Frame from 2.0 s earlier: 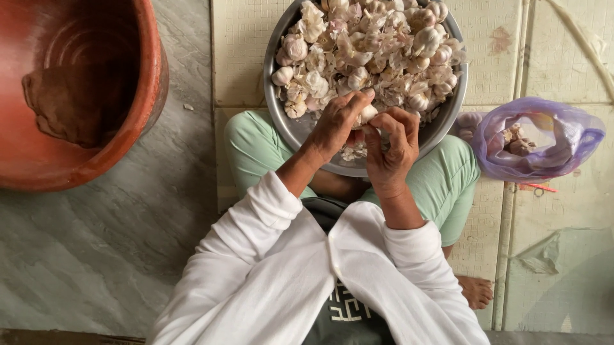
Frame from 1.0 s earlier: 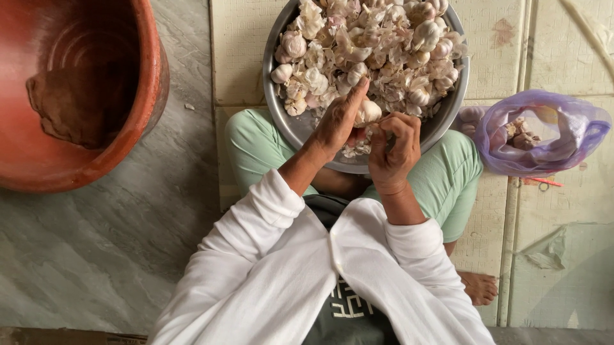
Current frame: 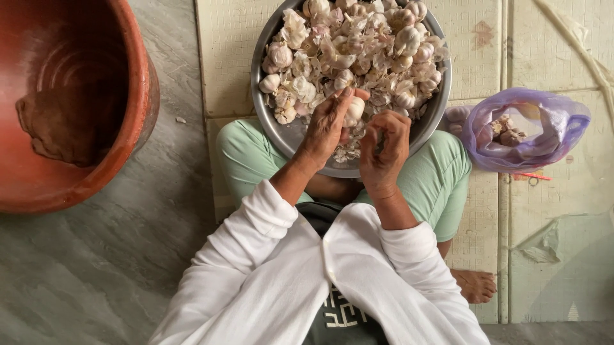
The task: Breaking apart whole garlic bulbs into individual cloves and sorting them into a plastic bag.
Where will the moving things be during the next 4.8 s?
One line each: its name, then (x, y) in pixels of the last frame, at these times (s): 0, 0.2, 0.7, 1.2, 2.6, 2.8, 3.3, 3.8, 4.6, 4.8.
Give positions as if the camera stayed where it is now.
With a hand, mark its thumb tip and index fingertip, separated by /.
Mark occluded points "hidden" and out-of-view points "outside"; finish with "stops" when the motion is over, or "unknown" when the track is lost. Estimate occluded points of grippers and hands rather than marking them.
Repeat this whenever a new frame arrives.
white garlic bulb: (353, 109) (355, 107) (348, 105) (348, 105) (506, 133) (511, 113) stops
purple plastic bag: (525, 130) (525, 130) (525, 130) (525, 130) (525, 130) (525, 130) (525, 130) (510, 125) (519, 118) (519, 118)
left hand: (349, 90)/(365, 96) (351, 89)/(363, 87) (344, 90)/(346, 87) (337, 91)/(346, 86) (335, 145)/(333, 145) (333, 148)/(332, 147) (332, 149)/(330, 147) (333, 149)/(331, 148) (332, 134)/(333, 135) (335, 135)/(334, 136)
right hand: (373, 123)/(377, 116) (364, 121)/(374, 112) (356, 125)/(355, 126) (341, 118)/(358, 91) (520, 127)/(524, 120) (536, 139)/(554, 121) (536, 121)/(586, 130) (525, 137)/(539, 135) (340, 151)/(342, 139) (341, 149)/(336, 149)

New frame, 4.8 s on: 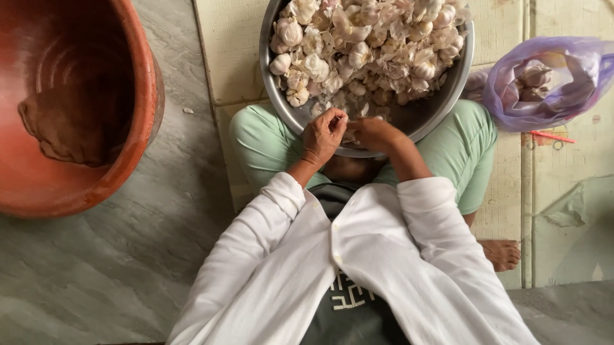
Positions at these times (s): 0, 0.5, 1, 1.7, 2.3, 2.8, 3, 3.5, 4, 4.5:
left hand: (345, 118)/(345, 119) (332, 105)/(338, 105) (317, 102)/(328, 103) (307, 93)/(313, 94) (315, 88)/(311, 77) (329, 93)/(328, 82) (333, 102)/(328, 83) (343, 107)/(334, 80) (327, 86)/(323, 72) (309, 85)/(324, 73)
right hand: (352, 133)/(347, 133) (358, 135)/(346, 130) (351, 106)/(349, 92) (343, 71)/(352, 75) (334, 82)/(336, 86) (340, 98)/(343, 83) (339, 97)/(341, 84) (334, 104)/(342, 82) (361, 91)/(364, 85) (362, 120)/(359, 99)

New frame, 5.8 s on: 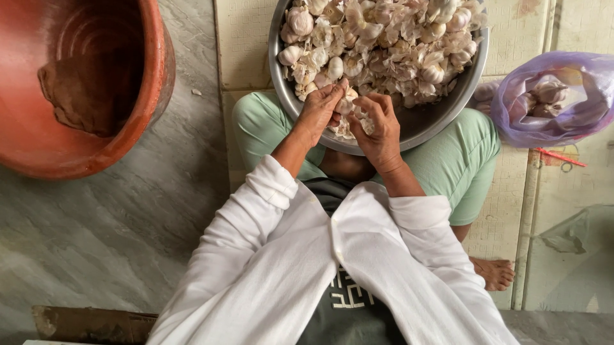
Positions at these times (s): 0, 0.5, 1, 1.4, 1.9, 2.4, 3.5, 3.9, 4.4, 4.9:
small pinkish garlic bulb with stem: (344, 100) (353, 104) (351, 102) (348, 92) (355, 100) (350, 101) (385, 105) (386, 105) (389, 101) (394, 97)
left hand: (345, 82)/(347, 97) (359, 92)/(358, 102) (352, 83)/(357, 95) (341, 76)/(349, 91) (354, 84)/(352, 91) (345, 87)/(343, 96) (112, 113)/(143, 120) (130, 108)/(143, 118) (122, 114)/(144, 121) (228, 75)/(238, 82)
right hand: (349, 114)/(355, 98) (354, 115)/(358, 106) (358, 107)/(360, 108) (359, 110)/(363, 99) (353, 108)/(361, 96) (359, 108)/(361, 109) (376, 106)/(387, 92) (378, 105)/(389, 92) (390, 102)/(394, 90) (392, 104)/(395, 88)

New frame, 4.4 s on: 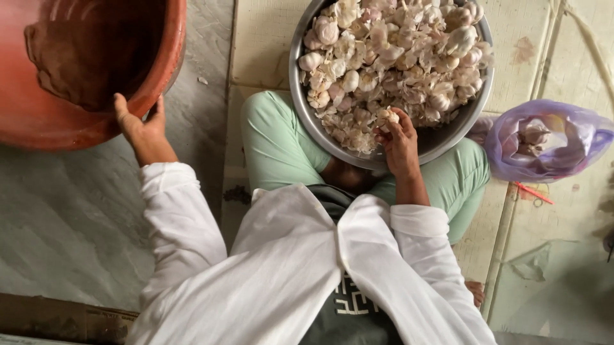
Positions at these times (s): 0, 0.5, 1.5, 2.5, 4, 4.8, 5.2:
small pinkish garlic bulb with stem: (389, 118) (395, 115) (367, 110) (367, 117) (369, 117) (365, 117) (349, 111)
left hand: (110, 91)/(130, 102) (236, 69)/(246, 77) (368, 117)/(362, 98) (361, 128)/(372, 106) (362, 109)/(368, 99) (356, 104)/(358, 120) (345, 95)/(348, 106)
right hand: (389, 119)/(393, 108) (393, 121)/(397, 106) (389, 115)/(385, 111) (374, 119)/(379, 109) (369, 129)/(382, 105) (375, 121)/(380, 119) (370, 123)/(374, 126)

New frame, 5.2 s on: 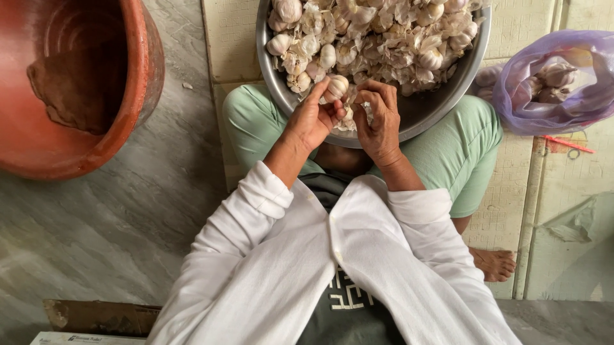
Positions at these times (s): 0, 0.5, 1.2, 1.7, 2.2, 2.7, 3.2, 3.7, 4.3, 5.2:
small pinkish garlic bulb with stem: (335, 88) (346, 84) (349, 90) (343, 93) (344, 93) (344, 93) (344, 95) (344, 94) (344, 93) (333, 109)
left hand: (326, 72)/(335, 83) (338, 76)/(342, 66) (345, 89)/(339, 75) (342, 96)/(338, 75) (344, 95)/(339, 76) (343, 96)/(337, 77) (341, 99)/(336, 79) (341, 100)/(336, 80) (341, 90)/(343, 74) (345, 92)/(341, 93)
right hand: (352, 98)/(355, 100) (350, 98)/(361, 91) (346, 100)/(362, 95) (340, 108)/(358, 95) (345, 105)/(360, 96) (341, 107)/(359, 98) (341, 110)/(360, 101) (343, 110)/(360, 103) (347, 107)/(361, 86) (375, 90)/(367, 92)

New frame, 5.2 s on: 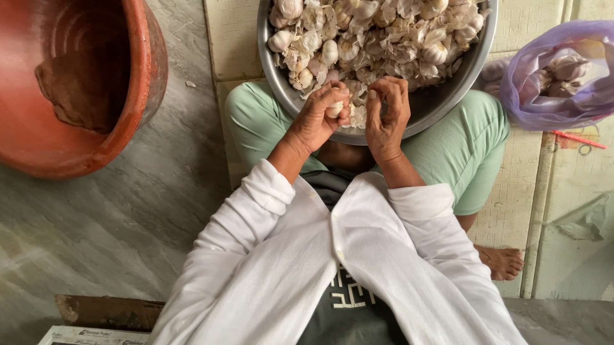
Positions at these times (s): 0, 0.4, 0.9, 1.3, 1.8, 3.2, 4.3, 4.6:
small pinkish garlic bulb with stem: (335, 106) (331, 106) (348, 96) (348, 86) (348, 85) (347, 91) stops
left hand: (347, 89)/(343, 90) (319, 66)/(340, 95) (338, 81)/(355, 82) (340, 77)/(347, 68) (352, 92)/(347, 67) (343, 96)/(347, 77) (349, 100)/(354, 77) (337, 86)/(358, 77)
right hand: (377, 87)/(369, 89) (355, 99)/(351, 88) (378, 90)/(367, 74) (345, 100)/(359, 71) (362, 89)/(365, 77) (390, 93)/(382, 69) (375, 86)/(373, 87) (393, 76)/(399, 57)

